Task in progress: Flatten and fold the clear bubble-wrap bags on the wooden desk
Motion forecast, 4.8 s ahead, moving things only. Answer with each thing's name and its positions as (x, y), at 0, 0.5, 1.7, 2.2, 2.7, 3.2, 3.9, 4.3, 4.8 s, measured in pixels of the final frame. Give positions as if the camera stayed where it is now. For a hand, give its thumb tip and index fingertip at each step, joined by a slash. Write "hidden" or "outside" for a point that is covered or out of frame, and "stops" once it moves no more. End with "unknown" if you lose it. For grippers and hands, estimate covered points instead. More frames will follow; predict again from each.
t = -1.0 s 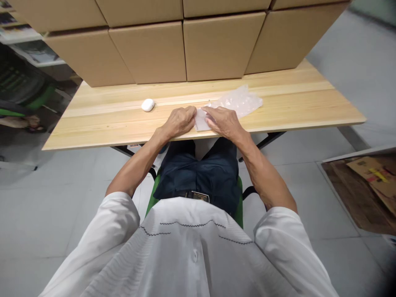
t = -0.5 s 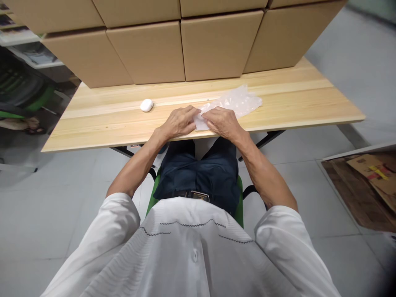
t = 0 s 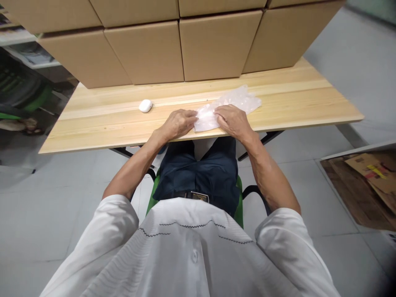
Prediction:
clear bubble-wrap bag: (225, 106) (228, 106) (229, 108) (224, 110) (225, 99) (215, 74) (208, 97) (210, 108) (210, 109)
left hand: (191, 123)/(195, 125) (190, 122)/(195, 123) (193, 122)/(202, 125) (189, 120)/(198, 120) (196, 95)/(204, 96) (206, 54)/(200, 72) (209, 42)/(206, 66) (215, 81)/(207, 93) (210, 77)/(203, 89)
right hand: (218, 116)/(211, 117) (190, 115)/(187, 106) (196, 120)/(195, 111) (221, 112)/(217, 105) (213, 104)/(203, 100) (229, 42)/(221, 63) (221, 52)/(219, 61) (222, 75)/(222, 81) (223, 74)/(222, 80)

